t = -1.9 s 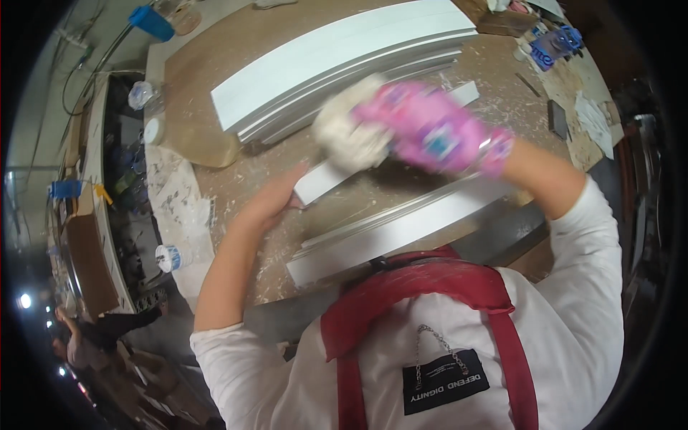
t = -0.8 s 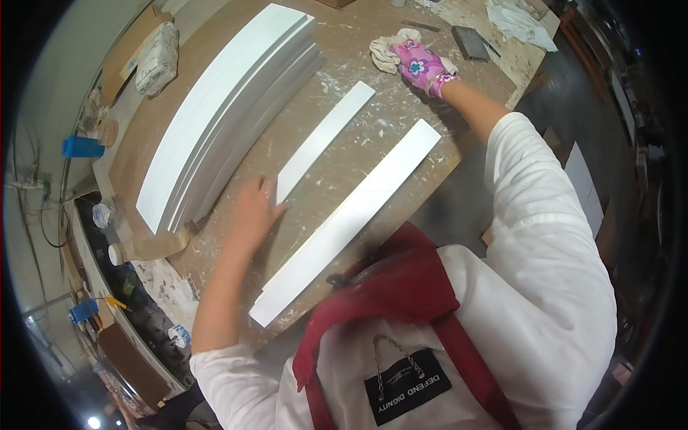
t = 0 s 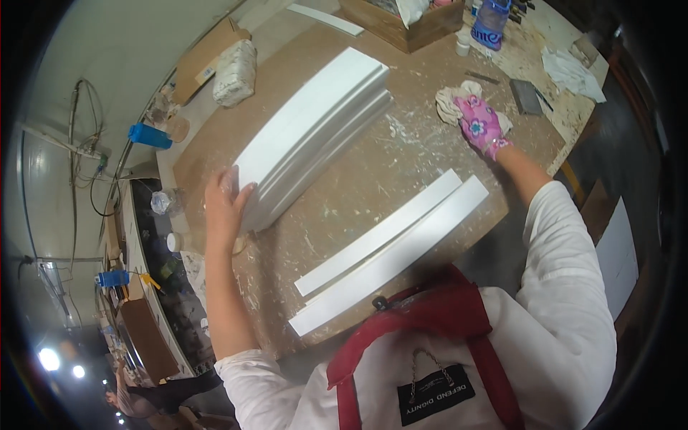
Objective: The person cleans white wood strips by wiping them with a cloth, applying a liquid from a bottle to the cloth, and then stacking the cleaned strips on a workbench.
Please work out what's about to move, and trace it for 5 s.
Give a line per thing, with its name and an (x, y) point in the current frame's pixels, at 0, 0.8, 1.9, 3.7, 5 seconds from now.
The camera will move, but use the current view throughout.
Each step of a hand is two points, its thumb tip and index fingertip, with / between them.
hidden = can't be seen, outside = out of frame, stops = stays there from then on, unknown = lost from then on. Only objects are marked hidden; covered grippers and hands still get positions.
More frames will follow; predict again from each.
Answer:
cream wiping cloth: (456, 103) (410, 99) (330, 190) (403, 135) (368, 174)
clear bottle of yellowish liquid with white cap: (193, 243) (193, 243) (193, 243) (193, 243) (217, 240)
white wood strip: (303, 120) (290, 139) (372, 180) (388, 174) (378, 171)
left hand: (248, 186)/(235, 167) (235, 227)/(219, 216) (311, 253)/(280, 220) (315, 247)/(285, 217) (235, 250)/(207, 241)
right hand: (466, 120)/(460, 100) (400, 85)/(375, 62) (350, 193)/(331, 186) (410, 142)/(405, 140) (389, 138)/(364, 144)

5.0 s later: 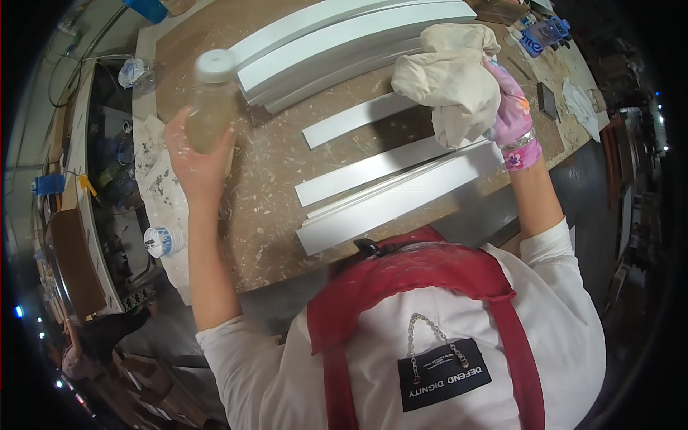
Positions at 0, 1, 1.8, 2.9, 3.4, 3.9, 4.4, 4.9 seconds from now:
cream wiping cloth: (449, 82) (342, 131) (476, 81) (367, 89) (315, 111) (319, 120) (504, 72) (448, 155)
clear bottle of yellowish liquid with white cap: (212, 105) (263, 128) (188, 100) stops
white wood strip: (385, 106) (385, 106) (385, 106) (400, 104) (403, 100) (403, 99) (391, 96) (391, 96)
left hand: (230, 128)/(195, 106) (261, 147)/(256, 101) (195, 118)/(161, 122) (319, 146)/(288, 104) (319, 145)/(287, 102) (314, 146)/(288, 106) (317, 174)/(309, 141) (355, 232)/(358, 191)
right hand: (490, 60)/(458, 54) (380, 98)/(350, 102) (494, 99)/(491, 70) (370, 103)/(363, 87) (321, 132)/(311, 113) (343, 126)/(335, 115) (506, 72)/(498, 45) (442, 185)/(438, 168)

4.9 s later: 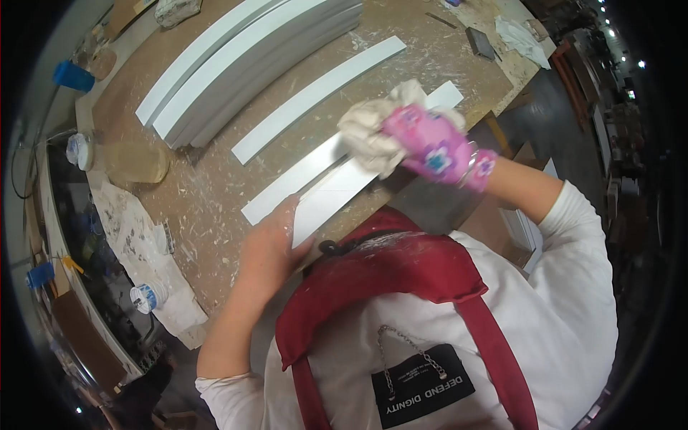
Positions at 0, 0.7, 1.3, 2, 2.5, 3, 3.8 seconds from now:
cream wiping cloth: (373, 131) (403, 96) (400, 96) (366, 122) (333, 175) (413, 85) (413, 85)
left hand: (307, 236)/(295, 197) (340, 193)/(330, 160) (364, 179)/(352, 144) (335, 219)/(320, 173) (337, 214)/(321, 175) (367, 174)/(349, 142) (368, 175)/(355, 138)
right hand: (376, 163)/(366, 147) (416, 116)/(413, 82) (414, 120)/(415, 85) (392, 156)/(377, 120) (387, 159)/(378, 124) (425, 108)/(431, 75) (424, 109)/(430, 75)

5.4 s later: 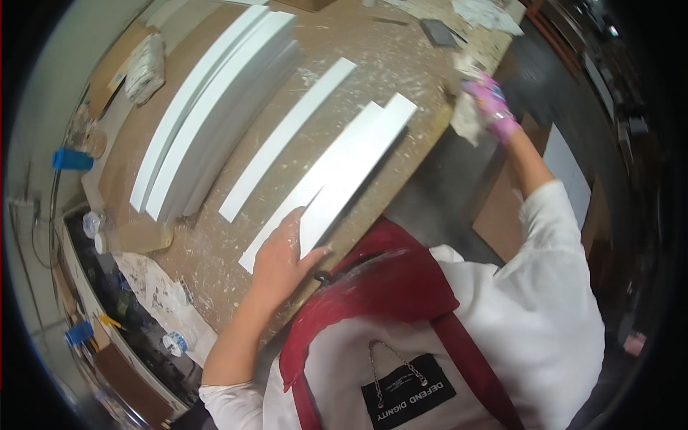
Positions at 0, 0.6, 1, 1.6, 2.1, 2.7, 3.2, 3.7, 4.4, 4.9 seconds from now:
cream wiping cloth: (467, 99) (415, 51) (247, 176) (209, 186) (343, 48) (354, 53) (354, 52) (355, 52) (138, 142) outside
white wood strip: (282, 135) (284, 137) (282, 142) (277, 148) (282, 161) (303, 168) (329, 185) (321, 195) stops
left hand: (316, 247)/(301, 207) (236, 214)/(217, 198) (239, 221)/(214, 205) (218, 215)/(234, 218) (217, 232)/(232, 235) (258, 255)/(241, 225) (289, 231)/(280, 202) (207, 212)/(189, 190) (185, 186)/(149, 165) (167, 171)/(145, 160)
right hand: (463, 88)/(458, 77) (428, 35)/(420, 24) (270, 163)/(249, 156) (243, 171)/(216, 163) (355, 50)/(350, 42) (372, 59)/(360, 44) (372, 60)/(361, 43) (372, 61)/(362, 44) (171, 137)/(154, 130) outside

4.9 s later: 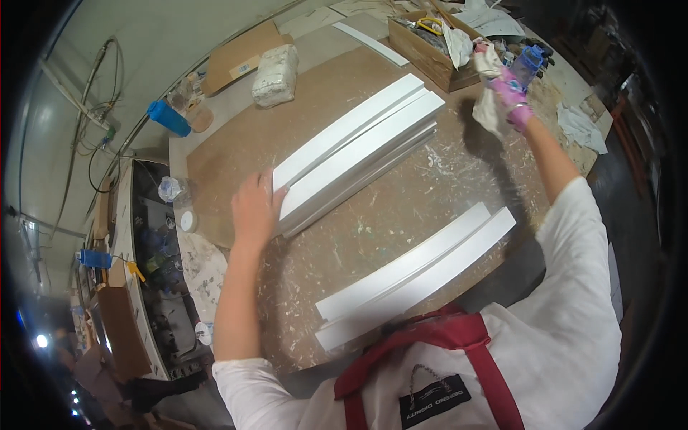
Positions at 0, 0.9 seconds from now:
cream wiping cloth: (488, 91) (496, 119)
white wood strip: (335, 131) (432, 211)
left hand: (286, 192)/(267, 170) (373, 237)/(377, 258)
right hand: (488, 78)/(487, 70) (501, 127)/(495, 120)

